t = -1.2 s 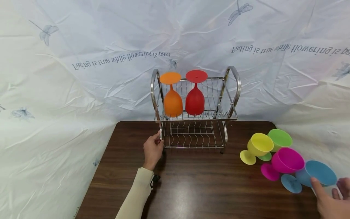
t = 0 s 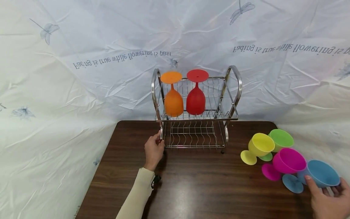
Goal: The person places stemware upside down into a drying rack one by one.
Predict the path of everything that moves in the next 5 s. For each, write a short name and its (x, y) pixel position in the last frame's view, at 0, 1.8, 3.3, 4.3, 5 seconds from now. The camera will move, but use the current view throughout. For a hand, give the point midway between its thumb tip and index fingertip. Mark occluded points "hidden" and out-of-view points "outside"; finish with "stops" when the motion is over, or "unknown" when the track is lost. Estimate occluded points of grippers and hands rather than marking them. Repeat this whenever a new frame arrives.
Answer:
blue plastic goblet: (314, 175) hidden (217, 150) (205, 158) (205, 154)
left hand: (162, 136) (160, 137) (189, 149) (199, 154) (193, 152)

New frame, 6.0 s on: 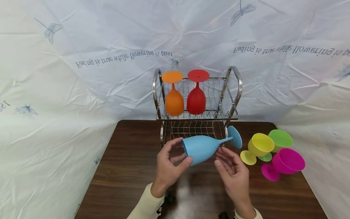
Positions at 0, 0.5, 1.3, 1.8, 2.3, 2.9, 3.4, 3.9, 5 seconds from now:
blue plastic goblet: (207, 147) (210, 152) (211, 152) (217, 145) (226, 129) (230, 105) (225, 91) (221, 92) (218, 93)
left hand: (188, 150) (189, 152) (189, 152) (184, 149) (169, 141) (162, 137) stops
right hand: (221, 156) (218, 154) (216, 153) (223, 147) (233, 132) (234, 103) (228, 89) (222, 92) (220, 94)

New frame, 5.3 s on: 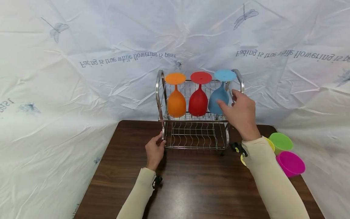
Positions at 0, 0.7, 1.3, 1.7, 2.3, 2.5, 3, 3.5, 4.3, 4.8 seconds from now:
magenta plastic goblet: (290, 165) (290, 165) (290, 165) (290, 165) (283, 160) (284, 160) (284, 161) (287, 160) (279, 155) (252, 158)
left hand: (164, 137) (164, 137) (164, 136) (164, 137) (164, 137) (164, 137) (164, 137) (164, 137) (163, 139) (174, 146)
right hand: (227, 95) (261, 109) (298, 144) (314, 163) (303, 165) (301, 166) (295, 167) (301, 167) (291, 162) (254, 162)

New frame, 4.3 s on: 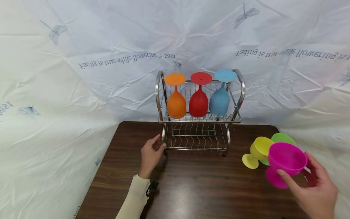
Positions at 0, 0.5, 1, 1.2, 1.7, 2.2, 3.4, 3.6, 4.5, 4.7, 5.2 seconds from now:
magenta plastic goblet: (284, 163) (255, 163) (225, 161) (216, 163) (205, 169) (205, 167) (210, 159) (210, 161) (208, 159) (206, 157) (203, 150)
left hand: (163, 140) (174, 147) (193, 158) (198, 161) (201, 166) (200, 165) (191, 161) (192, 162) (188, 159) (183, 155) (166, 143)
right hand: (295, 164) (256, 164) (224, 164) (213, 165) (201, 172) (200, 171) (217, 161) (216, 162) (213, 159) (211, 159) (205, 151)

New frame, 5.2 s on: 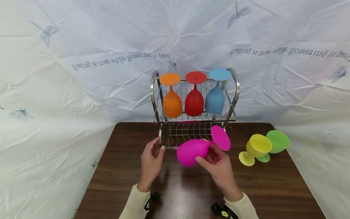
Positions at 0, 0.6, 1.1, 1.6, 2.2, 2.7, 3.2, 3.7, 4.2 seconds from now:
magenta plastic goblet: (199, 149) (189, 146) (182, 142) (179, 139) (175, 135) stops
left hand: (163, 143) (159, 137) stops
right hand: (202, 150) (191, 148) (183, 143) (179, 139) (175, 134) (174, 136) (175, 136) (178, 135) (189, 137)

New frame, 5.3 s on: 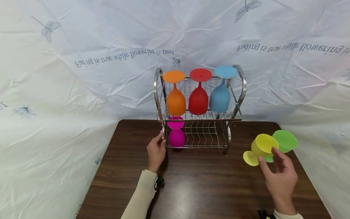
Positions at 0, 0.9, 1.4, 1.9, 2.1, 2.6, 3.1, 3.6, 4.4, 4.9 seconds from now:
yellow plastic goblet: (261, 148) (261, 148) (262, 148) (261, 148) (261, 148) (262, 149) (253, 151) (238, 154) (216, 155) (208, 155)
left hand: (164, 136) (164, 137) (164, 137) (164, 137) (164, 137) (163, 137) (165, 139) (175, 146) (199, 158) (201, 157)
right hand: (269, 155) (272, 154) (269, 151) (267, 150) (267, 150) (269, 151) (260, 154) (241, 157) (218, 161) (208, 160)

